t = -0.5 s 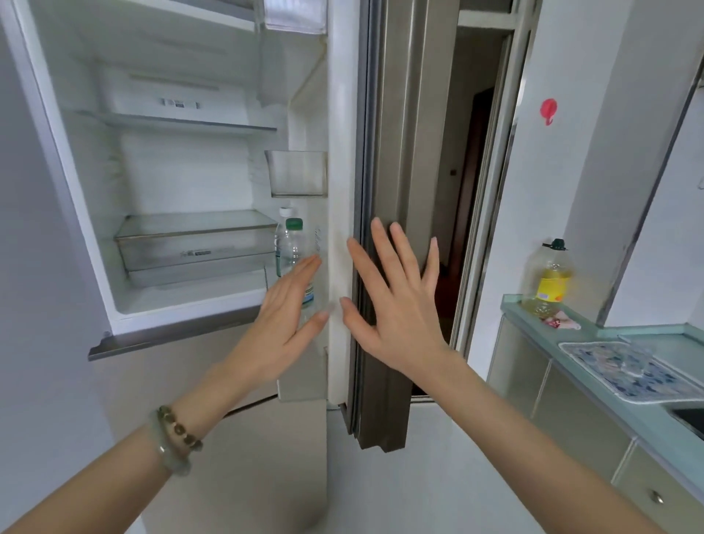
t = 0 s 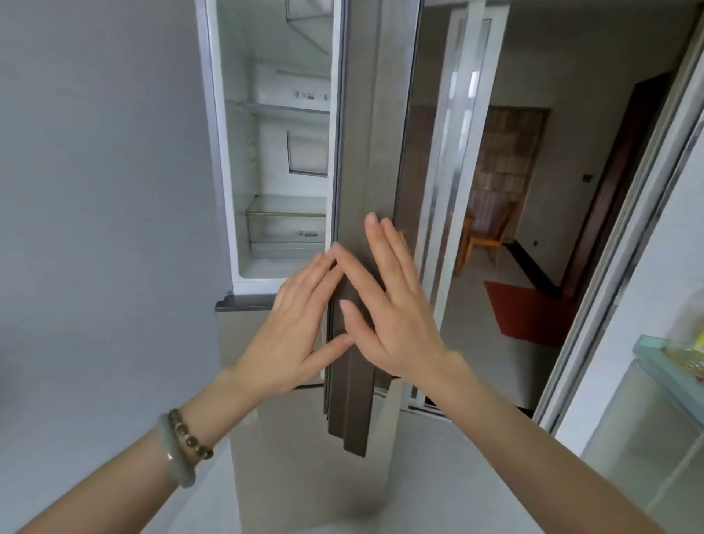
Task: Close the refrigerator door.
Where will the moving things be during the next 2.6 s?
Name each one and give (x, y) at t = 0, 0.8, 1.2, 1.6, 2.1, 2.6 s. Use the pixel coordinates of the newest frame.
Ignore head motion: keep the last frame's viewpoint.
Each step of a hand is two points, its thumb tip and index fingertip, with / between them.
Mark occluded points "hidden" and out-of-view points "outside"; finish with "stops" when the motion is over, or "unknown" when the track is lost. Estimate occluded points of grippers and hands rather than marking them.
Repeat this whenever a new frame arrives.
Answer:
glossy beige refrigerator door: (376, 204) (336, 173) (319, 168) (309, 171) (309, 173) (296, 170)
left hand: (356, 327)/(343, 257) (222, 248)/(205, 212) (214, 230)/(201, 197) (220, 220)/(206, 192) (222, 216)/(209, 191) (222, 216)/(184, 177)
right hand: (347, 284)/(345, 232) (253, 256)/(248, 221) (241, 236)/(236, 209) (241, 227)/(236, 203) (241, 225)/(238, 202) (241, 216)/(277, 183)

